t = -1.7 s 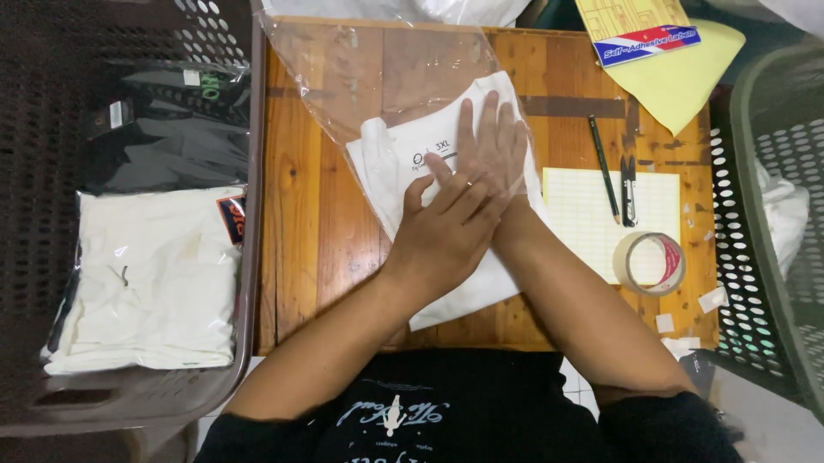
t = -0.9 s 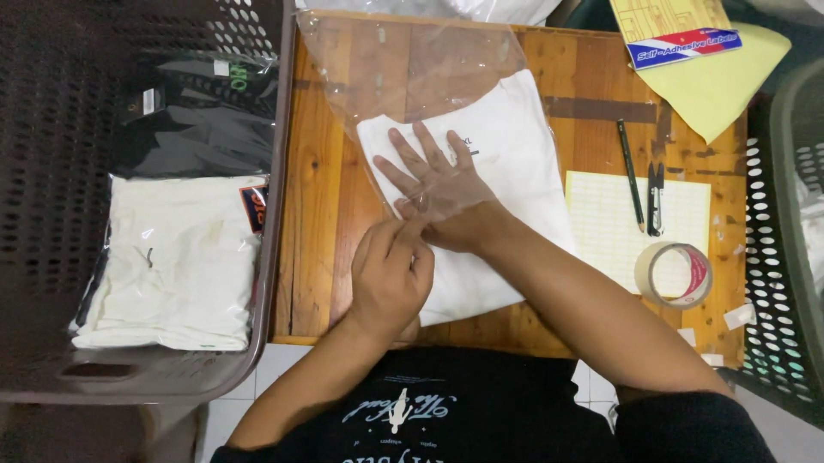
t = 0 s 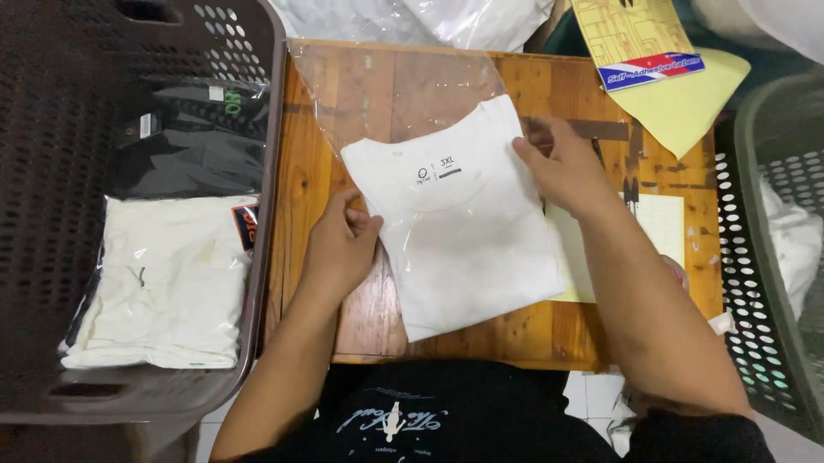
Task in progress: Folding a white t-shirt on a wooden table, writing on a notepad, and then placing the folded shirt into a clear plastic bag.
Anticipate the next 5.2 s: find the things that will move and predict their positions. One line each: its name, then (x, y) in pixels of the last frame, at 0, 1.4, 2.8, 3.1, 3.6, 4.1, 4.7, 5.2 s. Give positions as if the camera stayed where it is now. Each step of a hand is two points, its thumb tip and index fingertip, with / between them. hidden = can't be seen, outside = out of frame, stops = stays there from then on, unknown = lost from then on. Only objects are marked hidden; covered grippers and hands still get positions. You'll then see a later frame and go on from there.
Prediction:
folded white t-shirt: (457, 219) (464, 258) (452, 152) (451, 152) (450, 156) (450, 157) (448, 146) (449, 130)
clear plastic bag: (418, 144) (465, 204) (453, 149) (452, 152) (450, 160) (451, 162) (452, 161) (452, 154)
left hand: (377, 222)/(360, 196) (379, 283)/(373, 248) (393, 249)/(370, 215) (402, 252)/(383, 219) (432, 251)/(398, 205) (447, 336)/(466, 304) (463, 340)/(443, 278) (460, 338)/(444, 274)
right hand: (510, 141)/(532, 122) (531, 278)/(547, 244) (542, 252)/(578, 196) (457, 320)/(463, 306) (406, 308)/(401, 267) (437, 271)/(432, 218) (421, 264)/(429, 207) (433, 236)/(432, 187)

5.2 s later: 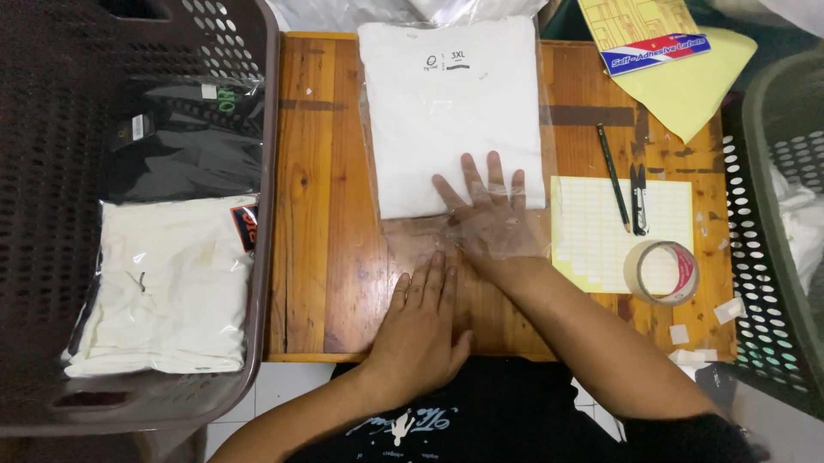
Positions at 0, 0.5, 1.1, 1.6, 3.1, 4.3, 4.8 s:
folded white t-shirt: (455, 120) (455, 117) (455, 110) (457, 113) (454, 160) (448, 232) (449, 227)
clear plastic bag: (457, 144) (457, 144) (456, 137) (455, 142) (454, 166) (449, 206) (450, 201)
left hand: (472, 332)/(453, 267) (474, 321)/(452, 257) (460, 338)/(448, 273) (383, 224)/(364, 211) (349, 193)/(369, 200) (382, 136)/(341, 82) (445, 193)/(427, 146)
right hand: (440, 229)/(438, 179) (456, 267)/(439, 204) (450, 265)/(448, 217) (577, 220)/(587, 202) (586, 190)/(577, 187) (553, 108)/(582, 76) (452, 220)/(463, 176)

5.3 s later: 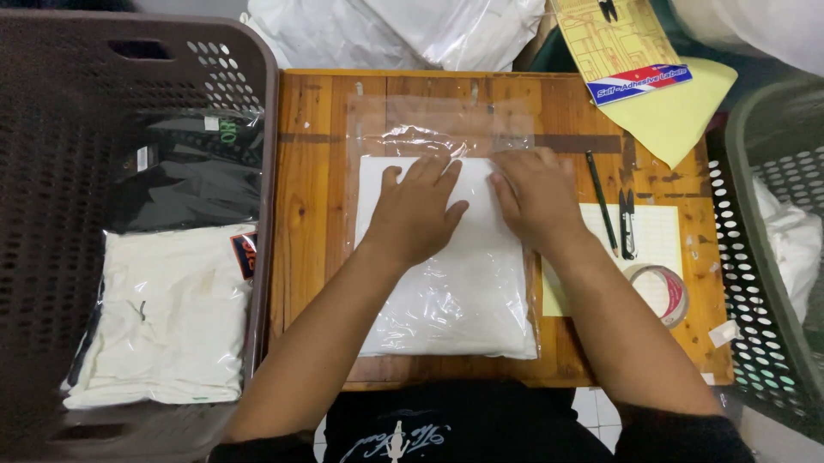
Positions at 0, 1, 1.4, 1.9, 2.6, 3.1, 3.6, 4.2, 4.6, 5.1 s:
clear plastic bag: (445, 231) (443, 232) (442, 235) (441, 236) (446, 253) (452, 255) (452, 257) stops
left hand: (465, 202)/(459, 166) (368, 149)/(350, 132) (354, 145)/(358, 137) (361, 155)/(364, 138) (359, 179)/(358, 165) (336, 162)/(363, 177) (360, 204)/(358, 173) (359, 207)/(356, 173) (356, 207)/(357, 174) (355, 212)/(365, 175)
right hand: (494, 179)/(488, 159) (510, 160)/(524, 98) (516, 162)/(517, 144) (518, 152)/(513, 139) (521, 164)/(518, 153) (548, 116)/(515, 161) (525, 180)/(521, 158) (528, 195)/(524, 158) (524, 199)/(522, 164) (528, 203)/(518, 170)

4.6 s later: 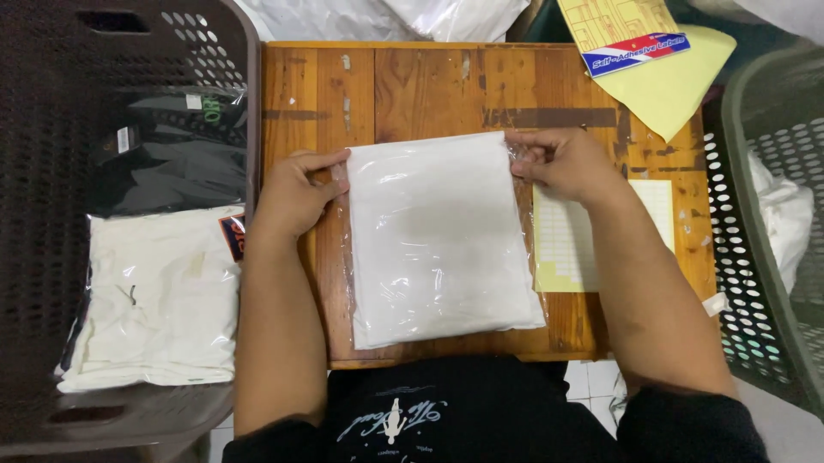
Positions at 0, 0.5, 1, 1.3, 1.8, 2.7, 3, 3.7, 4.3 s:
folded white t-shirt: (439, 238) (439, 240) (441, 238) (439, 240) (440, 244) (433, 229) (413, 138) (402, 184) (386, 214)
clear plastic bag: (439, 238) (440, 239) (441, 237) (439, 240) (440, 243) (433, 229) (415, 139) (405, 183) (388, 213)
left hand: (343, 186)/(342, 151) (342, 191)/(351, 152) (360, 199)/(367, 191) (357, 197)/(319, 166) (355, 206)/(338, 184) (348, 194)/(336, 178) (302, 132)/(287, 113) (313, 284)/(323, 262) (323, 262)/(319, 225)
right hand: (515, 173)/(512, 137) (519, 178)/(508, 144) (513, 177)/(508, 170) (508, 173)/(508, 165) (508, 175)/(523, 154) (516, 153)/(525, 141) (557, 97)/(580, 58) (502, 219)/(525, 178) (479, 169)/(478, 155)

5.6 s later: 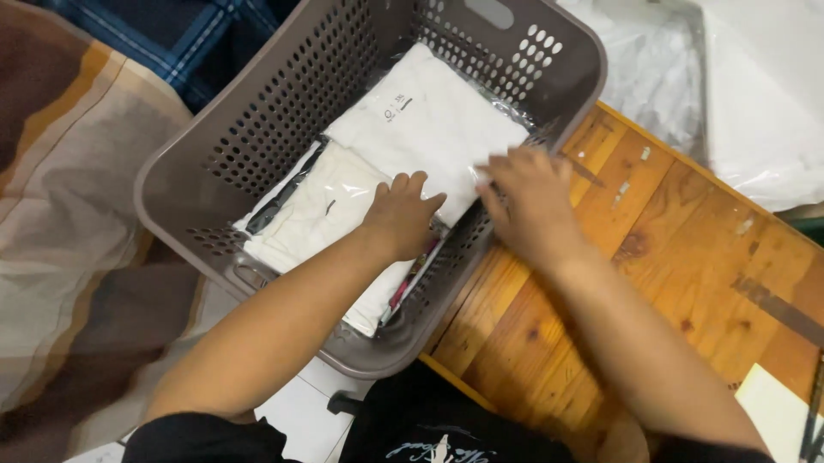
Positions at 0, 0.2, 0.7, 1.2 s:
roll of clear tape: outside outside (727, 423) (700, 447)
left hand: (435, 232)/(440, 197) (435, 248)/(440, 208) outside/(524, 406) outside
right hand: (483, 191)/(482, 170) (528, 301)/(523, 279) (785, 448)/(800, 439) outside

